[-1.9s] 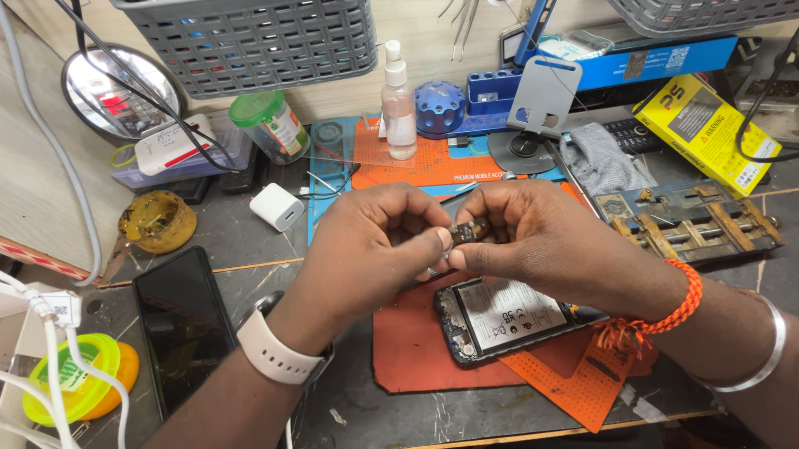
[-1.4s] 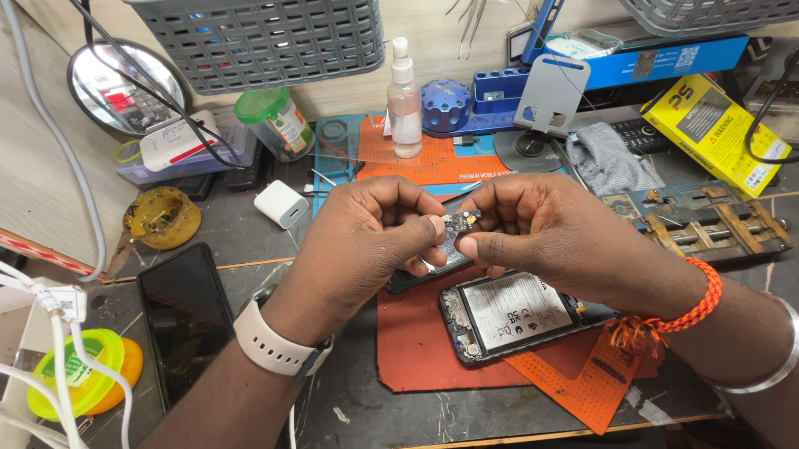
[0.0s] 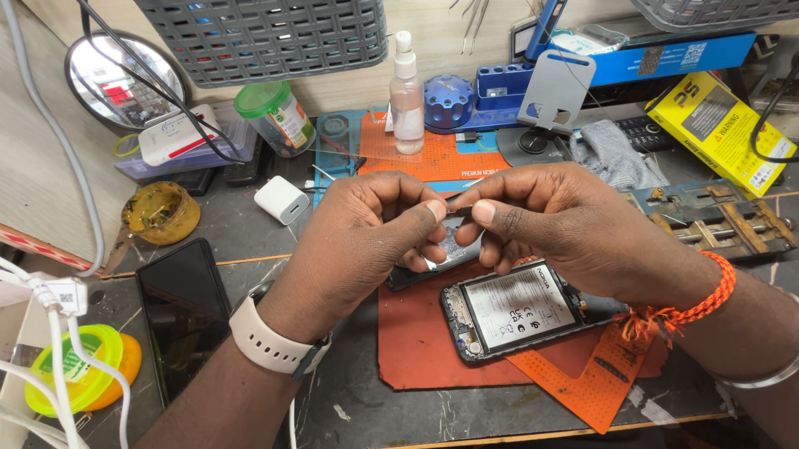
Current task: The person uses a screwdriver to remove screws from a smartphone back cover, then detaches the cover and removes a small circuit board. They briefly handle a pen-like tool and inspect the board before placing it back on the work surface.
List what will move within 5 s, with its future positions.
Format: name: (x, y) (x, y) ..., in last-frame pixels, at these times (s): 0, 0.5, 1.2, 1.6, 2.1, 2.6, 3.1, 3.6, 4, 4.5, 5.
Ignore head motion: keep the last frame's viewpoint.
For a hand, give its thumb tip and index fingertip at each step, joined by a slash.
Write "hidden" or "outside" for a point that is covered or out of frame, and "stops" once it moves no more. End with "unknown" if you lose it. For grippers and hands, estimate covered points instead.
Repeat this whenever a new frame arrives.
small black circuit board: (457, 212) (397, 181) (437, 186) (409, 179) (405, 174) (405, 175) (409, 180) (402, 189) (409, 178) stops
white and orange toothbrush: hidden hidden outside outside (416, 7) hidden hidden hidden hidden (503, 155) (485, 112)
left hand: (439, 207)/(446, 211) (379, 185)/(389, 173) (418, 183)/(420, 180) (392, 175)/(395, 167) (385, 173)/(391, 160) (384, 172)/(394, 167) (387, 171)/(392, 160) (387, 169)/(392, 157) (389, 174)/(396, 164) (389, 180)/(403, 175) (410, 189)/(418, 194)
right hand: (485, 211)/(452, 209) (482, 192)/(491, 184) outside outside (402, 36)/(415, 33) outside/(423, 23) (406, 9)/(439, 61) (405, 15)/(447, 62) (407, 13)/(450, 64) (453, 173)/(441, 161) (452, 206)/(418, 208)

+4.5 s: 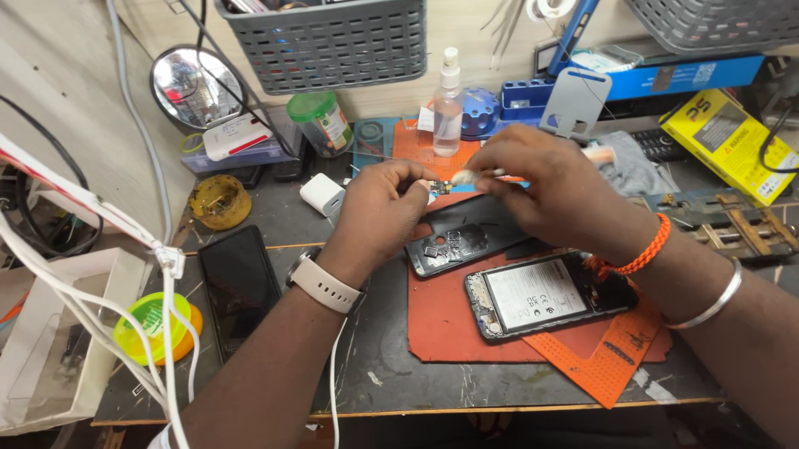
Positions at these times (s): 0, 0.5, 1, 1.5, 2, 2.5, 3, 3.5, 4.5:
small black circuit board: (439, 187) (442, 191) (446, 194) (449, 198) (447, 198) (446, 198) (449, 201) (437, 195) (489, 207)
white and orange toothbrush: (531, 167) (516, 130) (512, 127) (582, 87) (527, 131) (530, 122) (539, 118) (517, 118) (565, 198)
left hand: (427, 187)/(438, 183) (445, 195)/(451, 201) (441, 200)/(452, 203) (436, 193)/(448, 194) (440, 194)/(448, 198) (440, 195)/(447, 199) (435, 194)/(447, 196) (436, 191)/(447, 193) (467, 199)/(476, 186)
right hand: (486, 182)/(476, 171) (483, 211)/(454, 211) (486, 211)/(451, 208) (512, 150)/(489, 149) (489, 200)/(463, 203) (498, 194)/(461, 196) (494, 189)/(460, 191) (491, 186)/(457, 191) (504, 221)/(485, 188)

